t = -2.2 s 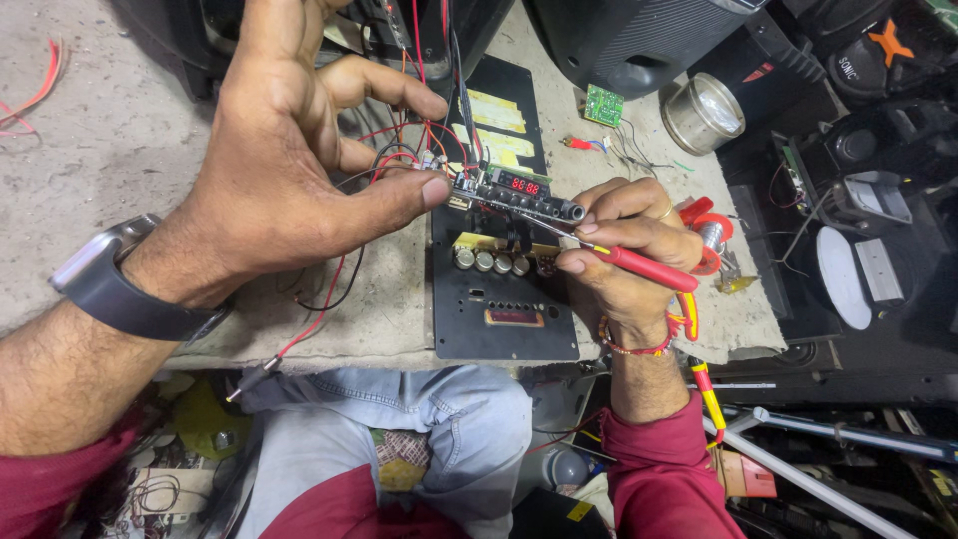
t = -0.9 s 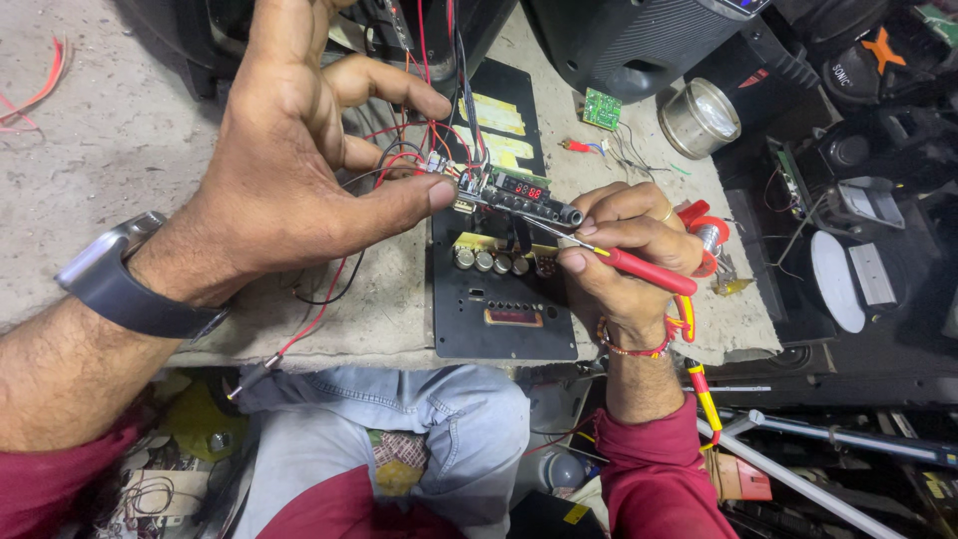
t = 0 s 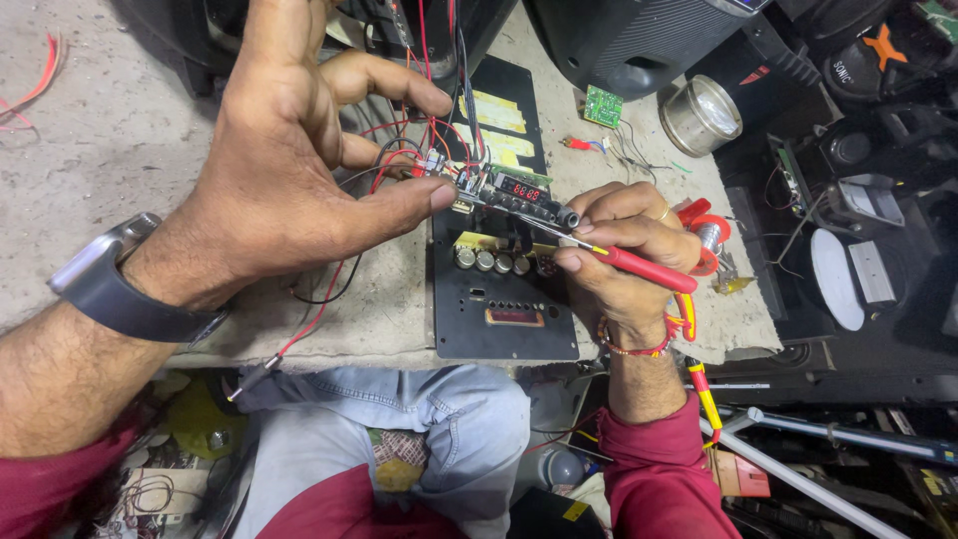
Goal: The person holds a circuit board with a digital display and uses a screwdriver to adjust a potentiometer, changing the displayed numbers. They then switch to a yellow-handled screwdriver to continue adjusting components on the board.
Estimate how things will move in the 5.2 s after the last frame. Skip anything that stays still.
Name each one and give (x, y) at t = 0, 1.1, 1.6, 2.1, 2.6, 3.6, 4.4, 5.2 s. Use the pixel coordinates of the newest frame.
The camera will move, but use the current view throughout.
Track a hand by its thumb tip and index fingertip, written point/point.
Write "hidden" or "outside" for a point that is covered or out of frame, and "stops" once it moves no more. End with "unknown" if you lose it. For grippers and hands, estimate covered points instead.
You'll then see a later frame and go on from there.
circuit board with red digital display: (510, 201) (510, 199) (512, 194) (501, 178) (509, 188) (511, 196) stops
red-handled metal-tipped tool: (617, 259) (613, 257) (686, 241) (658, 232) (646, 254) (628, 263) (630, 268) (629, 277)
left hand: (443, 194)/outside (440, 191)/outside (431, 185)/outside (428, 164)/outside (433, 182)/outside (440, 199)/outside (441, 207)/(374, 1) (446, 211)/outside
right hand: (560, 251)/(582, 236) (555, 254)/(579, 233) (697, 267)/(662, 228) (624, 254)/(651, 207) (593, 251)/(618, 233) (567, 241)/(595, 235) (570, 244)/(598, 238) (567, 251)/(595, 249)

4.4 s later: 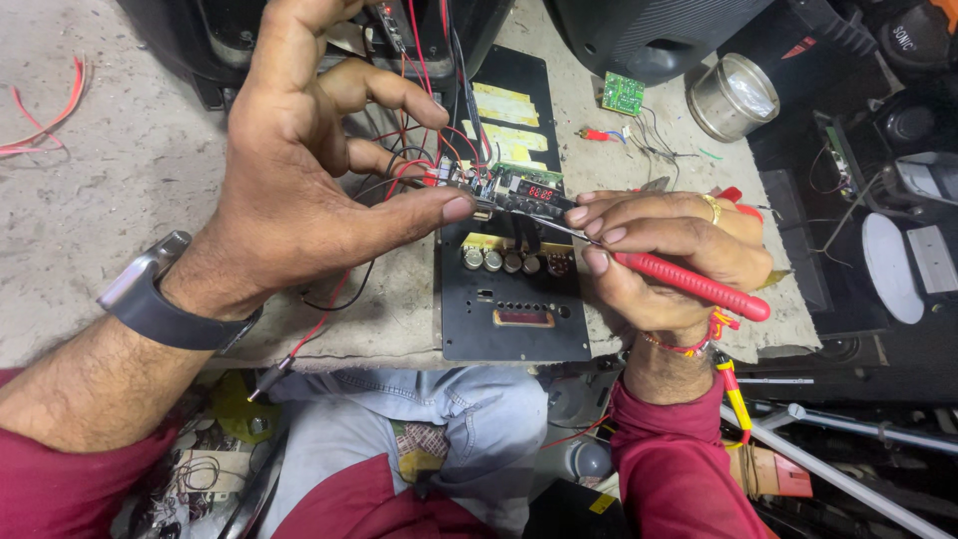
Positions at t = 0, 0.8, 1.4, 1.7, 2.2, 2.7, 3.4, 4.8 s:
red-handled metal-tipped tool: (647, 264) (646, 273) (640, 268) (637, 264) (635, 265) (634, 265) (633, 267) (669, 273)
left hand: (451, 205)/(373, 0) (455, 209)/outside (448, 202)/outside (439, 198)/outside (451, 193)/outside (451, 197)/outside (446, 197)/outside (442, 189)/outside
right hand: (584, 240)/(613, 233) (581, 246)/(609, 244) (582, 245)/(603, 238) (580, 243)/(601, 238) (579, 245)/(601, 239) (578, 248)/(600, 239) (579, 246)/(599, 241) (607, 257)/(636, 247)

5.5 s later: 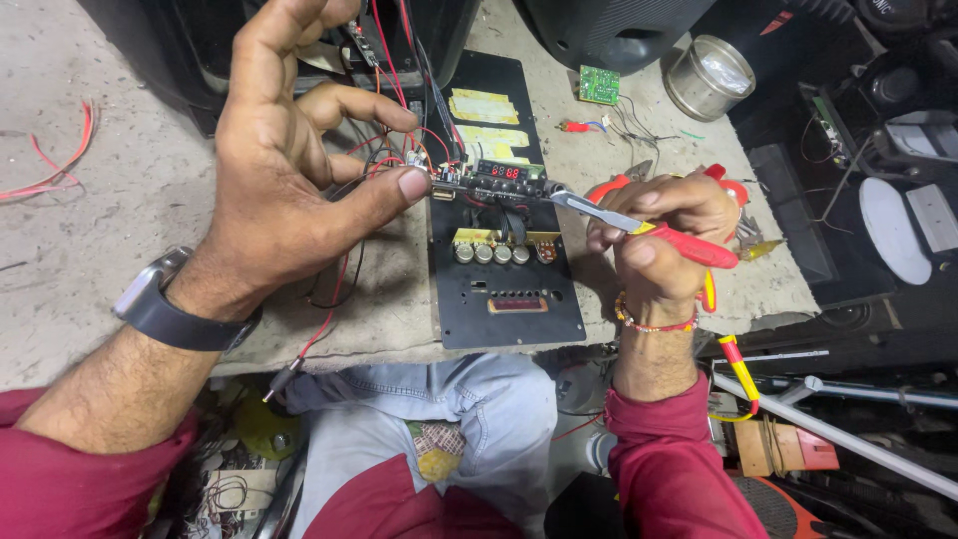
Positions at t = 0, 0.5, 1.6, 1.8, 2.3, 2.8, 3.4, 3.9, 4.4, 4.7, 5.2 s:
red-handled metal-tipped tool: (650, 231) (633, 217) (620, 219) (618, 219) (617, 221) (619, 224) (617, 225) (622, 227) stops
left hand: (416, 177)/(317, 3) (421, 159)/outside (432, 172)/outside (432, 172)/outside stops
right hand: (641, 243)/(649, 206) (593, 238)/(609, 200) (572, 223)/(585, 198) (569, 224)/(586, 200) (573, 226)/(588, 202) (577, 227)/(590, 204) (570, 226)/(586, 205) (578, 233)/(594, 210) (594, 233)/(603, 211) (588, 229)/(598, 206) (584, 225)/(596, 207)

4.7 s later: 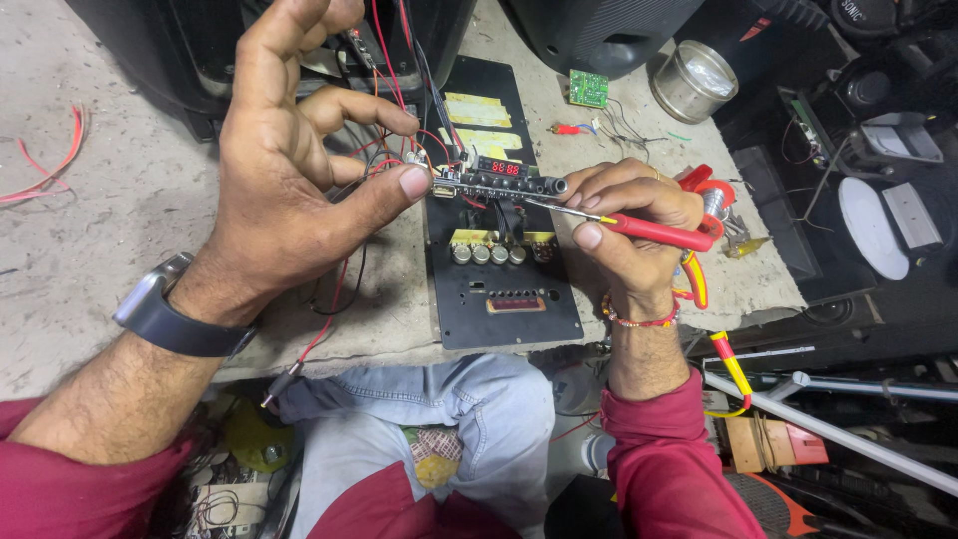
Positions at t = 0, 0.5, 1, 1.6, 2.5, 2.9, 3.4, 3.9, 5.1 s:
red-handled metal-tipped tool: (620, 223) (618, 222) (617, 224) (612, 225) (613, 226) (613, 226) (613, 227) (613, 227) (648, 223)
left hand: (420, 175)/outside (424, 181)/(321, 1) (426, 185)/(310, 1) (423, 187)/(303, 1) (424, 191)/(306, 6) (424, 193)/(306, 6) (426, 192)/(309, 9) (417, 194)/(312, 9) (414, 176)/(310, 4)
right hand: (581, 230)/(590, 208) (577, 226)/(588, 209) (576, 225)/(588, 210) (568, 226)/(581, 210) (568, 225)/(582, 213) (570, 226)/(581, 212) (569, 224)/(581, 212) (568, 227)/(581, 213) (638, 232)/(640, 208)

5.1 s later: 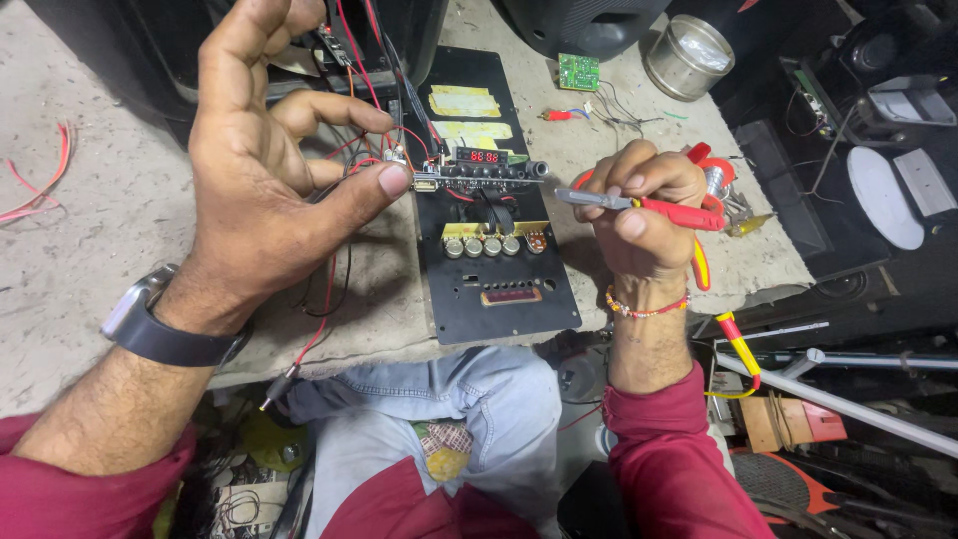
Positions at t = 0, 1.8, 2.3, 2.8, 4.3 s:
circuit board with red digital display: (473, 169) (371, 212) (375, 213) (421, 209) hidden
red-handled metal-tipped tool: (644, 207) (574, 103) stops
yellow-handled screwdriver: (750, 225) hidden hidden hidden (804, 296)
left hand: (398, 172)/(274, 1) (291, 232)/(287, 176) (296, 237)/(288, 195) (360, 231)/(323, 171) unknown

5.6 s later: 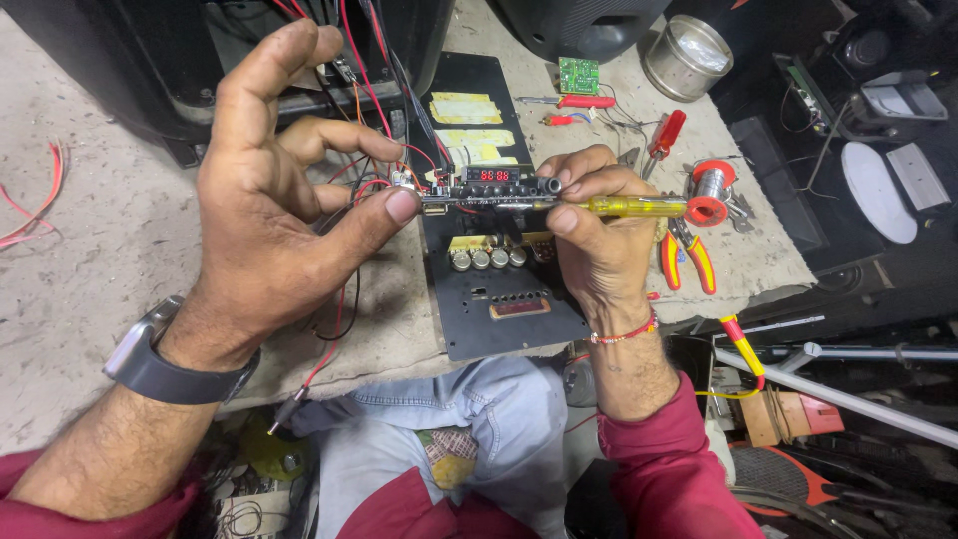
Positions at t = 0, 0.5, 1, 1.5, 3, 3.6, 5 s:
circuit board with red digital display: (482, 190) (484, 188) (485, 189) (484, 189) (479, 193) (478, 195) (481, 220)
yellow-handled screwdriver: (606, 205) (607, 211) (606, 212) (603, 209) (593, 214) (594, 217) (695, 196)
left hand: (407, 200)/(302, 24) (409, 196)/(304, 20) (410, 199)/(299, 20) (414, 207)/(285, 7) (414, 209)/(262, 15) (407, 209)/(252, 16) (411, 238)/(269, 30)
right hand: (555, 220)/(573, 197) (552, 217)/(577, 199) (551, 217)/(575, 201) (549, 220)/(573, 200) (540, 223)/(567, 205) (540, 224)/(568, 205) (636, 202)/(640, 191)

